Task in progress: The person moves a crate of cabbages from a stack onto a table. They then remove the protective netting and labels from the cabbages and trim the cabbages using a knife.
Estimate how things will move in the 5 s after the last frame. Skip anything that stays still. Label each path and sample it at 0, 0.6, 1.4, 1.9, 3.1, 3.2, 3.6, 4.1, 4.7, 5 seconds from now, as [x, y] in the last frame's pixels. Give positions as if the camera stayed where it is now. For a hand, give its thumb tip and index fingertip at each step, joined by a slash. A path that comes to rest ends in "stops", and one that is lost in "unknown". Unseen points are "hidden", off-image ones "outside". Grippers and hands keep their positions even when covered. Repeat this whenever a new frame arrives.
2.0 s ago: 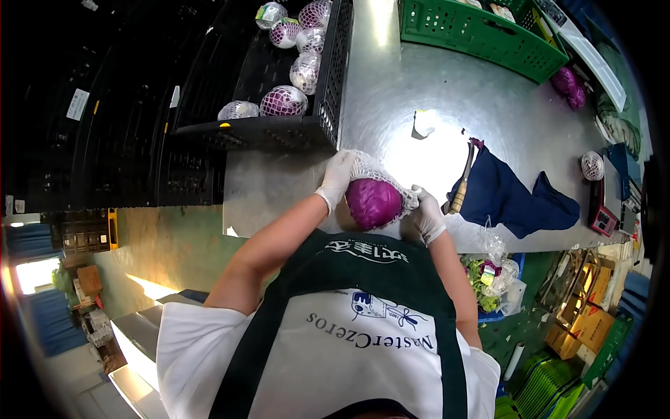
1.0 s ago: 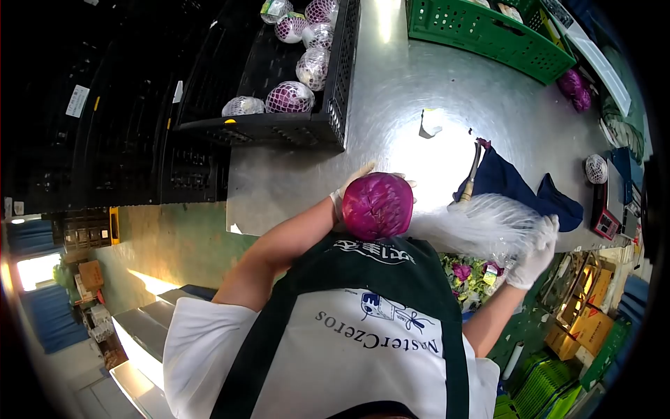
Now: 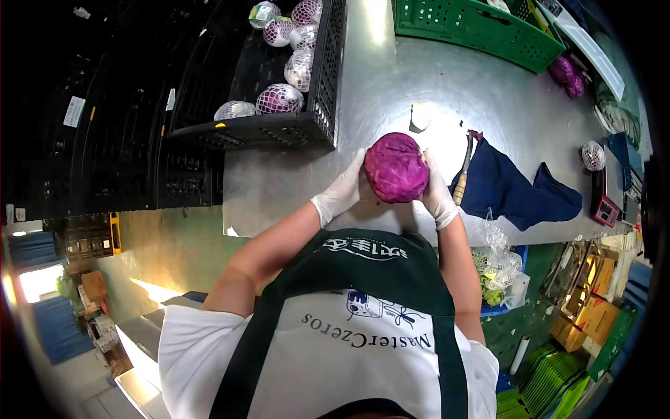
red cabbage: [396, 168] [403, 186] [512, 152] [583, 164] stops
red cabbage: [299, 69] [299, 69] [299, 69] [307, 67] [307, 76] [310, 74] [307, 66] [306, 79] [285, 38] [324, 25]
left hand: [363, 149]/[381, 152] [381, 171]/[380, 176] [366, 102]/[373, 90] [319, 74]/[290, 60] [313, 74]/[294, 59] [317, 76]/[299, 59] [283, 63]/[283, 64] [321, 72]/[308, 63] [269, 24]/[287, 29] [273, 16]/[316, 3]
right hand: [428, 150]/[407, 151] [433, 168]/[419, 178] [520, 164]/[486, 143] [465, 168]/[465, 165] [430, 167]/[427, 162] [423, 169]/[419, 165] [411, 170]/[406, 168] [437, 146]/[438, 140] [492, 252]/[498, 232] [493, 185]/[495, 164]

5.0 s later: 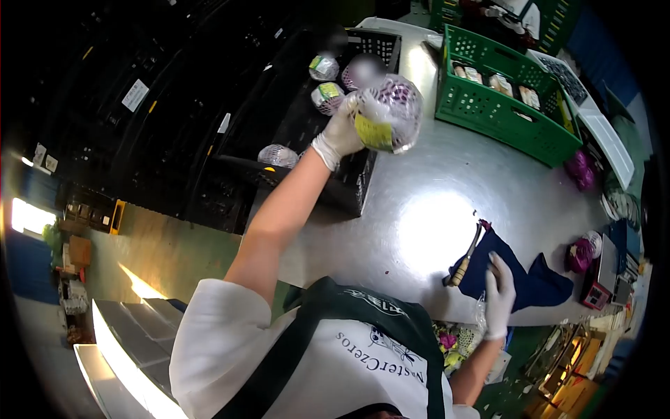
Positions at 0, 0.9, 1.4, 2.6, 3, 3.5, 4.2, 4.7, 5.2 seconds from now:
red cabbage: [387, 113] [408, 238] [412, 243] [410, 271] [399, 270] [396, 228] [403, 264] [404, 272] [392, 273]
white foam net: hidden hidden hidden hidden hidden [393, 228] [400, 265] [402, 273] [425, 280]
clear plastic wrap: hidden hidden hidden [406, 272] [397, 279] [469, 274] [495, 355] hidden hidden
left hand: [351, 94]/[386, 90] [408, 251]/[414, 221] [420, 238]/[418, 230] [401, 284]/[407, 248] [404, 270]/[401, 246] [377, 213]/[410, 217] [401, 236]/[416, 251] [409, 244]/[419, 248] [391, 235]/[411, 252]
right hand: [490, 274]/[496, 256] [418, 248]/[419, 248] [426, 236]/[427, 240] [423, 280]/[426, 281] [424, 269]/[417, 268] [481, 283]/[477, 275] [525, 346]/[532, 337] [436, 268]/[434, 262] [448, 266]/[441, 264]

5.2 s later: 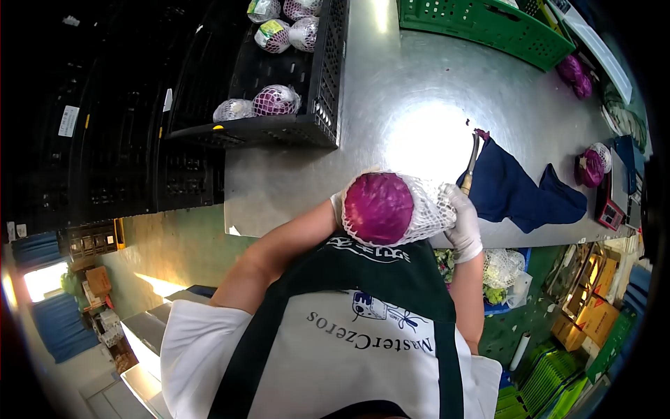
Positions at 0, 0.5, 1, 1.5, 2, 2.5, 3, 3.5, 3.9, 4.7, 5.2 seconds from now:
red cabbage: [378, 208] [407, 223] [442, 192] [509, 160] [574, 143] [583, 96] stops
white foam net: [424, 207] [396, 177] [349, 181] [351, 185] [454, 242] hidden hidden hidden hidden hidden hidden
netted red cabbage: [276, 102] [276, 102] [276, 102] [276, 102] [276, 102] [276, 105] [283, 104] [354, 82] [396, 181] [393, 177] [393, 197]
paper label: hidden hidden hidden hidden hidden hidden hidden hidden hidden [404, 174] [404, 202]
left hand: [373, 162]/[400, 178] [401, 163]/[417, 163] [365, 156]/[373, 157] [379, 194]/[382, 184] [413, 198]/[431, 179] [290, 104]/[282, 86] [285, 100]/[281, 88] [343, 118]/[343, 42] [391, 201]/[394, 149] [387, 202]/[380, 155] [383, 222]/[395, 177]
right hand: [448, 187]/[439, 187] [436, 209]/[412, 204] [475, 191]/[459, 175] [523, 180]/[505, 161] [484, 256]/[485, 250] [490, 219]/[487, 211] [472, 214]/[466, 206] [436, 172]/[441, 148] [419, 192]/[421, 192] [415, 195]/[419, 182] [415, 204]/[416, 194]

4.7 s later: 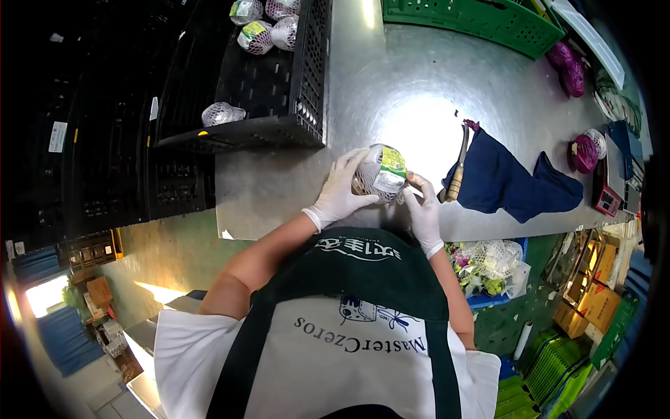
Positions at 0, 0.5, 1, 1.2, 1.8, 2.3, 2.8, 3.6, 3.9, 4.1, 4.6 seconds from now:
netted red cabbage: [381, 173] [381, 194] [385, 207] [386, 208] [383, 207] [449, 174] [437, 156] [436, 154] [444, 154] [447, 156] [444, 165]
paper label: [392, 170] [393, 198] [391, 216] [391, 218] [383, 218] [417, 195] [447, 174] [434, 172] [450, 173] [458, 174] [447, 178]
left hand: [376, 199]/[367, 151] [373, 219]/[382, 173] [375, 231]/[396, 180] [376, 232]/[399, 182] [378, 229]/[390, 189] [403, 209]/[410, 158] [428, 182]/[424, 132] [437, 151]/[435, 127] [445, 150]/[436, 128] [453, 153]/[441, 130] [435, 193]/[451, 157]
right hand: [405, 190]/[408, 176] [405, 200]/[406, 189] [403, 205]/[404, 208] [403, 207]/[404, 211] [398, 210]/[402, 212] [450, 189]/[473, 169] [440, 180]/[456, 164] [453, 162]/[451, 149] [432, 175]/[458, 157] [444, 179]/[464, 175] [440, 188]/[442, 192]

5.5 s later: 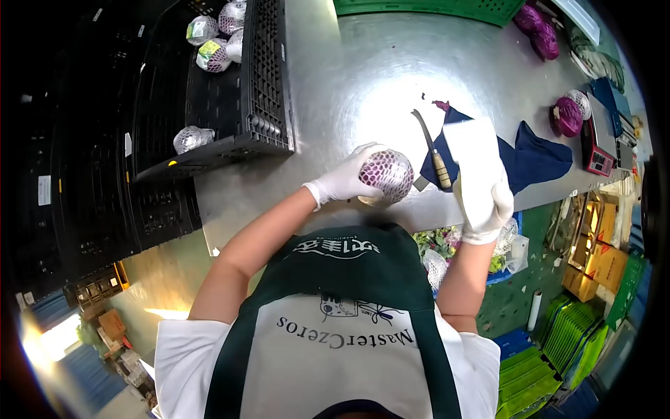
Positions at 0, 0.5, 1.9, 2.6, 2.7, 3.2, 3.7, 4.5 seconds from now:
netted red cabbage: [385, 176] [387, 187] [361, 177] [328, 181] [330, 184] [355, 205] [444, 142] [559, 62]
clear plastic wrap: [387, 176] [426, 183] [410, 171] [497, 237] [497, 237] hidden hidden hidden
netted red cabbage: [236, 46] [236, 46] [236, 46] [236, 46] [236, 46] [236, 46] [236, 46] [252, 46]
left hand: [380, 194]/[386, 148] [388, 179]/[394, 172] [377, 193]/[363, 139] [334, 189]/[323, 152] [331, 183]/[328, 151] [337, 194]/[361, 167] [384, 146]/[401, 147] [252, 35]/[231, 53]
right hand: [483, 185]/[463, 161] [440, 196]/[442, 188] [432, 156]/[429, 148] [515, 229]/[540, 220] [517, 213]/[537, 206] [449, 147]/[449, 140] [460, 140]/[435, 120] [429, 177]/[434, 154]

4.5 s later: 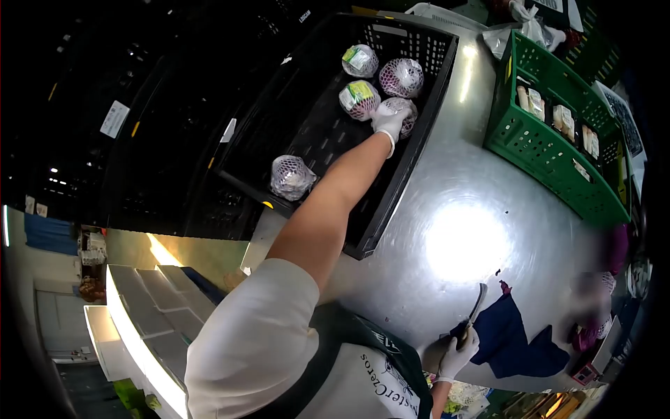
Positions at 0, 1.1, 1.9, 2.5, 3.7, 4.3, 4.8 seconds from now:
netted red cabbage: [397, 116] [402, 320] [400, 305] [408, 322] [407, 353] [416, 345] [417, 325]
left hand: [405, 110]/[374, 108] [399, 334]/[410, 298] [400, 309]/[399, 305] [434, 309]/[429, 314] [429, 330]/[429, 326] [412, 293]/[410, 290] [390, 307]/[388, 304]
right hand: [455, 340]/[472, 326] [411, 335]/[414, 331] [427, 330]/[432, 329] [414, 327]/[424, 319] [389, 384]/[395, 392] [433, 412]/[427, 416] [438, 343]/[452, 339]

